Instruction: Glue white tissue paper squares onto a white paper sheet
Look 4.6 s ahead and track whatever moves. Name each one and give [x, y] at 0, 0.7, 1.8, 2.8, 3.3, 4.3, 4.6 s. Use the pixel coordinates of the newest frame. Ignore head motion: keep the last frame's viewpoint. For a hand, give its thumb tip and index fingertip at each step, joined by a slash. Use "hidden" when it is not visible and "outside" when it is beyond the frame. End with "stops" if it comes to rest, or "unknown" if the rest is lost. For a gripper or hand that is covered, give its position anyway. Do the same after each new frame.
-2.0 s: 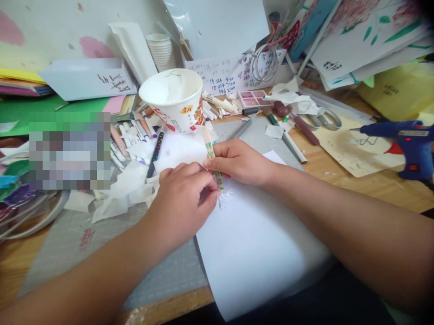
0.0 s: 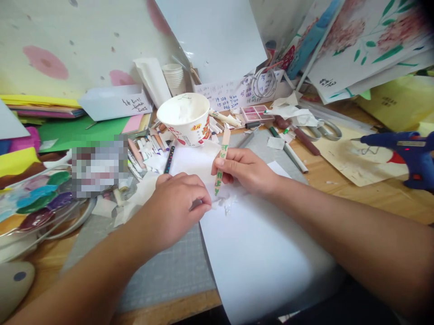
wooden craft stick with green print: [222, 162] [214, 175] [217, 176] [214, 175] [217, 176] [212, 176] [212, 177]
white tissue square: [212, 205] [212, 213] [219, 208] [222, 207] [226, 208] stops
left hand: [207, 202]/[208, 211] [219, 226]/[211, 210] [208, 209]/[209, 219] [212, 211]/[210, 222] [220, 211]/[221, 216] [217, 200]/[215, 206] [216, 199]/[215, 205]
right hand: [212, 161]/[217, 177] [201, 180]/[215, 189] [205, 175]/[216, 185] [203, 180]/[219, 187] [206, 177]/[222, 186] [204, 180]/[223, 186] [205, 180]/[219, 189]

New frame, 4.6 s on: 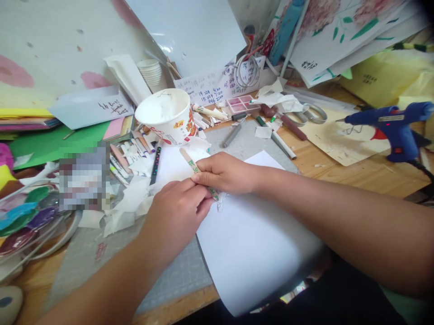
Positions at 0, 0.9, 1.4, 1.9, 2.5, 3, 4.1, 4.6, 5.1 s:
wooden craft stick with green print: [199, 174] [206, 171] [206, 172] [207, 172] [207, 171] [207, 169] [200, 173] stops
white tissue square: hidden [168, 194] [166, 194] [208, 203] [203, 202] [212, 207] [215, 204] stops
left hand: [206, 196]/[206, 203] [153, 192]/[154, 193] [159, 196]/[155, 201] [199, 209]/[197, 217] [191, 206]/[189, 213] [205, 210]/[203, 217] [208, 203]/[208, 207] [209, 199]/[206, 205] [213, 204]/[208, 205]
right hand: [192, 179]/[207, 186] [197, 171]/[206, 182] [196, 171]/[206, 182] [197, 171]/[207, 180] [196, 174]/[206, 182] [198, 174]/[207, 180] [194, 181]/[208, 186] stops

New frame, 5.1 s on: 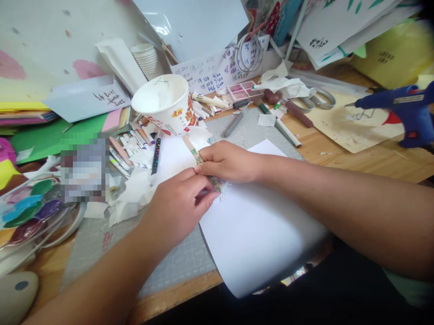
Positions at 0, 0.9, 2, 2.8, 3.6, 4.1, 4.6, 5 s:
white tissue square: hidden hidden [174, 198] [174, 198] [167, 192] [212, 204] [179, 190] [189, 188]
left hand: [214, 193]/[209, 195] [195, 182]/[194, 184] [158, 183]/[162, 188] [157, 200]/[162, 198] [159, 184]/[160, 189] [207, 196]/[205, 200] [187, 184]/[189, 183] [219, 210]/[214, 223]

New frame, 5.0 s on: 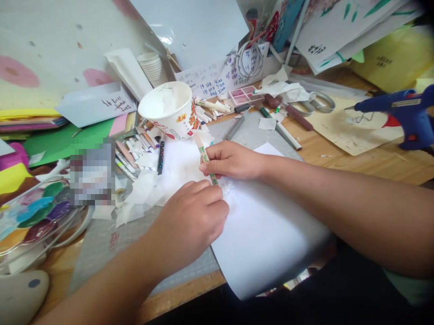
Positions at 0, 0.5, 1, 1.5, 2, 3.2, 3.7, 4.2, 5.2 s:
white tissue square: [193, 190] [205, 188] [215, 196] [217, 198] [217, 202] [218, 194] [220, 198] [222, 195] [214, 199]
left hand: [222, 212]/[217, 224] [195, 192]/[194, 198] [205, 202]/[207, 211] [207, 201]/[209, 208] [221, 208]/[214, 202] [211, 199]/[209, 204] [210, 200]/[210, 202] [214, 195]/[212, 200] [175, 198]/[178, 191]

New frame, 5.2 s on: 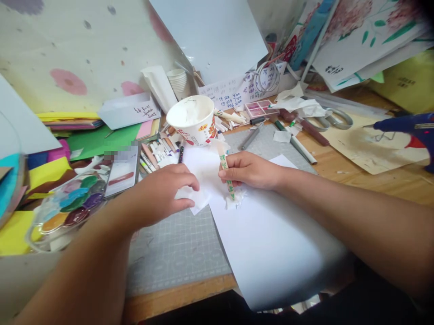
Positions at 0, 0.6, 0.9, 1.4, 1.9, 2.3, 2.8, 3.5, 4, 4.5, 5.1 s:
white tissue square: [193, 197] [198, 191] [197, 203] [200, 195] [194, 192] [203, 180] [233, 203] [235, 201] [216, 192] [229, 199] [234, 204]
left hand: [193, 199]/[195, 193] [193, 186]/[193, 188] [197, 191]/[199, 185] [198, 194]/[197, 197] [197, 183]/[196, 187] [196, 178]/[194, 181] [227, 208]/[226, 215] [225, 205]/[226, 210] [211, 191]/[204, 204] [223, 201]/[217, 208] [235, 213]/[224, 214]
right hand: [217, 178]/[229, 182] [218, 177]/[227, 180] [217, 177]/[227, 181] [217, 178]/[227, 183] [220, 190]/[228, 193] [220, 179]/[226, 184] [218, 176]/[226, 181] [220, 170]/[227, 177] [222, 176]/[230, 181] stops

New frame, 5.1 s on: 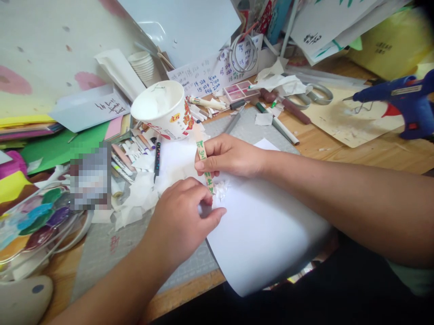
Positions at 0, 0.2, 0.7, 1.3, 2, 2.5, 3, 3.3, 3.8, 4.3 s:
wooden craft stick with green print: [205, 163] [203, 166] [200, 170] [197, 173] [204, 165] stops
white tissue square: hidden hidden hidden hidden hidden hidden [176, 200] [178, 201] [168, 176] [162, 185]
left hand: [218, 207]/[207, 210] [218, 207]/[205, 207] [217, 202]/[205, 205] [211, 196]/[203, 201] [210, 194]/[204, 200] [188, 182]/[185, 183] [174, 207]/[180, 199] [176, 205]/[174, 211] [169, 170]/[166, 165] [168, 186]/[169, 184]
right hand: [195, 170]/[206, 174] [195, 178]/[208, 183] [196, 185]/[203, 191] [198, 185]/[202, 191] [196, 170]/[207, 174] [197, 176]/[208, 178] [194, 178]/[207, 179] [194, 178]/[207, 178] [194, 176]/[207, 178] [196, 175]/[206, 178]

